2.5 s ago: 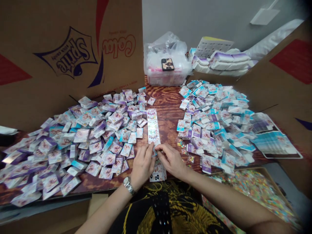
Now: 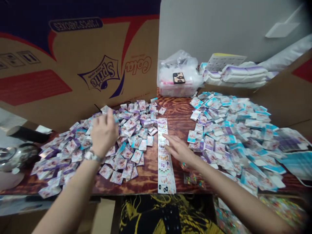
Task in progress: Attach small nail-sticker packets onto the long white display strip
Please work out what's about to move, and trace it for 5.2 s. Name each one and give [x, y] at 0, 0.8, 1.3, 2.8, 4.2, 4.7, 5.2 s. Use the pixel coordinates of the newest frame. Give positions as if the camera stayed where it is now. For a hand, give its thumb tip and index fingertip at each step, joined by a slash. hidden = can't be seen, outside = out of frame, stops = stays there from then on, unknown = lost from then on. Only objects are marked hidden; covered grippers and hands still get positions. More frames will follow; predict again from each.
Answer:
small stack of nail-sticker cards: hidden hidden [165, 167] [162, 170] [161, 161] [182, 153] hidden
left hand: [120, 124]/[112, 110] [170, 178]/[171, 175] [163, 167]/[170, 173] [168, 179]/[169, 165] [161, 162]/[164, 158] [182, 154]/[183, 146] [187, 135]/[191, 136]
right hand: [165, 147]/[161, 136] [164, 155]/[160, 146] [163, 155]/[160, 142] [166, 153]/[160, 150] [164, 163]/[160, 162] [186, 156]/[186, 158] [215, 143]/[214, 143]

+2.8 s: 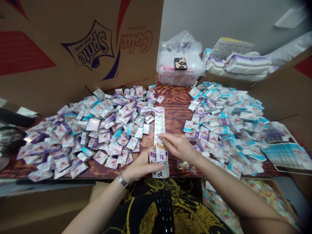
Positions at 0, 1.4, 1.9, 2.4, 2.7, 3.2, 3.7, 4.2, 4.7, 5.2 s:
small stack of nail-sticker cards: [158, 156] [158, 148] [178, 141] hidden hidden hidden [176, 134] [180, 134] [173, 149] [174, 145]
small purple and white box: hidden hidden hidden hidden hidden [165, 136] [165, 139] [156, 142] [156, 145] [157, 149]
left hand: [164, 164]/[165, 152] [157, 148]/[161, 145] [178, 142]/[179, 134] [183, 125]/[187, 126] [180, 124]/[186, 122] [164, 129]/[169, 129] [169, 146]/[168, 132] [159, 144]/[160, 138] [159, 148]/[158, 138] [160, 153]/[157, 140]
right hand: [163, 140]/[157, 137] [160, 150]/[157, 149] [183, 144]/[182, 146] [210, 133]/[209, 133] [196, 128]/[196, 128] [181, 127]/[179, 127] [174, 135]/[173, 136] [182, 136]/[182, 138] [174, 147]/[174, 146] [176, 145]/[173, 142]

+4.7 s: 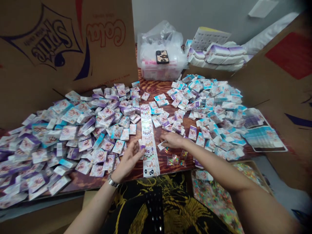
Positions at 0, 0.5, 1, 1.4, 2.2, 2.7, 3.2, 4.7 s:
small stack of nail-sticker cards: [161, 146] [161, 142] [149, 144] hidden hidden hidden hidden hidden
left hand: [144, 149]/[143, 139] [147, 154]/[143, 140] [145, 154]/[145, 141] [146, 156]/[146, 142] [142, 153]/[145, 139] [142, 153]/[146, 139] [143, 153]/[147, 143] [141, 154]/[143, 141]
right hand: [162, 144]/[162, 143] [163, 142]/[160, 140] [156, 143]/[153, 144] [154, 152]/[152, 153] [150, 147]/[147, 144] [150, 146]/[149, 142] [152, 148]/[149, 142] [149, 147]/[144, 143]

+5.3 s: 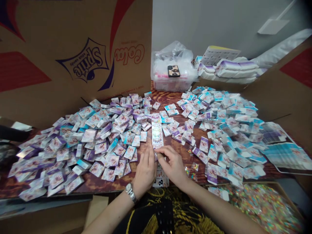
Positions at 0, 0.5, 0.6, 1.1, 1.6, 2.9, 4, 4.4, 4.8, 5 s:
small purple and white box: [156, 157] [138, 139] [118, 128] hidden hidden hidden hidden hidden hidden hidden
small stack of nail-sticker cards: hidden hidden hidden hidden hidden [154, 155] [183, 154] [180, 159] stops
left hand: [154, 161]/[153, 146] [146, 154]/[145, 137] [126, 139]/[121, 124] [159, 174]/[161, 159] [164, 177]/[165, 168] [159, 168]/[159, 160] [170, 170]/[174, 164] [175, 171]/[178, 164] [175, 172]/[178, 165] [177, 165]/[179, 161]
right hand: [160, 154]/[154, 152] [159, 158]/[155, 147] [163, 148]/[159, 137] [158, 152]/[155, 137] [159, 147]/[155, 144] [161, 166]/[154, 160] [184, 153]/[183, 155] [183, 158]/[182, 159] [182, 159]/[179, 156] [182, 159]/[179, 156]

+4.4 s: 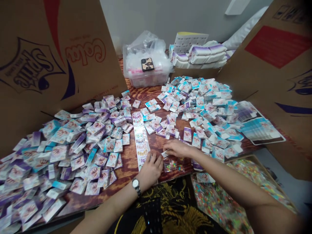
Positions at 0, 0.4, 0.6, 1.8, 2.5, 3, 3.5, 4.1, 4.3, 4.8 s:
small stack of nail-sticker cards: [165, 155] [166, 155] [166, 156] [150, 146] hidden hidden hidden hidden hidden hidden
left hand: [161, 168]/[164, 160] [162, 169]/[165, 161] [162, 161]/[164, 156] [136, 148]/[147, 154] [134, 150]/[145, 152] [137, 163]/[135, 148] [134, 164]/[132, 149] [136, 165]/[137, 151] [134, 166]/[138, 153] [134, 166]/[133, 150]
right hand: [167, 153]/[167, 154] [167, 154]/[164, 151] [167, 154]/[164, 151] [154, 154]/[147, 157] [143, 154]/[140, 150] [141, 154]/[139, 151] [141, 160]/[136, 155] [140, 157]/[134, 157] [138, 155]/[137, 146] [136, 155]/[135, 152]

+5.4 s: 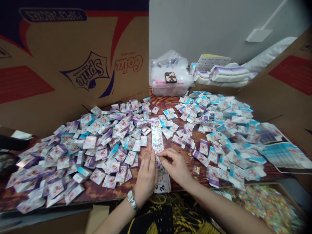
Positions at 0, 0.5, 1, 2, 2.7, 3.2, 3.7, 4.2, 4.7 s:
small stack of nail-sticker cards: hidden hidden hidden hidden [160, 168] [155, 163] [162, 164] [175, 139] [194, 187]
left hand: [155, 167]/[154, 151] [157, 167]/[151, 150] [150, 160]/[148, 144] [164, 185]/[166, 172] [158, 164]/[166, 165] [160, 177]/[163, 162] [163, 166]/[163, 162] [170, 138]/[172, 133] [175, 152]/[176, 153]
right hand: [162, 157]/[157, 156] [163, 163]/[157, 156] [160, 160]/[156, 150] [159, 152]/[156, 150] [165, 152]/[160, 150] [163, 176]/[153, 171] [162, 165]/[161, 159] [177, 138]/[177, 141] [194, 183]/[195, 185]

